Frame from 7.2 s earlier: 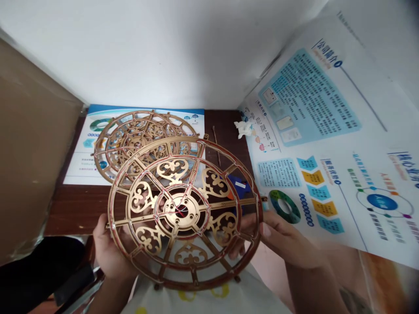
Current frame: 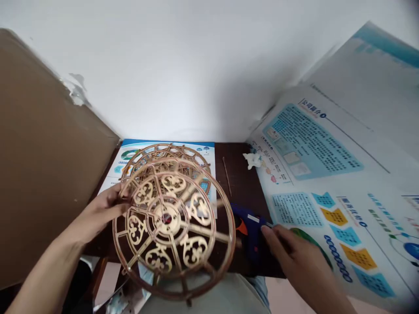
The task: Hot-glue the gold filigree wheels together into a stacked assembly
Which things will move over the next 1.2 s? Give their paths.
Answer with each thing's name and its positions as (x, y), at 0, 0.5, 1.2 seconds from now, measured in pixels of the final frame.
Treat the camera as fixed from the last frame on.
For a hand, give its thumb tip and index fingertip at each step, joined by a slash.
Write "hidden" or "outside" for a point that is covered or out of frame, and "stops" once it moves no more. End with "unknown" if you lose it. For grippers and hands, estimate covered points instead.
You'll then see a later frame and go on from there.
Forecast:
gold filigree wheel: (168, 219) (167, 184) (182, 198)
blue hot glue gun: (251, 229) (259, 223) (269, 232)
left hand: (134, 205)/(128, 195) (148, 212)/(138, 216) (175, 233)/(168, 224)
right hand: (263, 227)/(275, 251) (253, 232)/(256, 240) (266, 239)/(256, 244)

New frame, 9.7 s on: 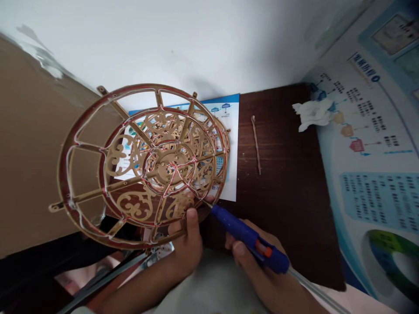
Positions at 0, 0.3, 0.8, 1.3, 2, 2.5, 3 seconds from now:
gold filigree wheel: (172, 167) (173, 168) (171, 168) (173, 167) hidden hidden (162, 175)
blue hot glue gun: (251, 239) (249, 239) (248, 239) (248, 239) (278, 226) (298, 217) (288, 222)

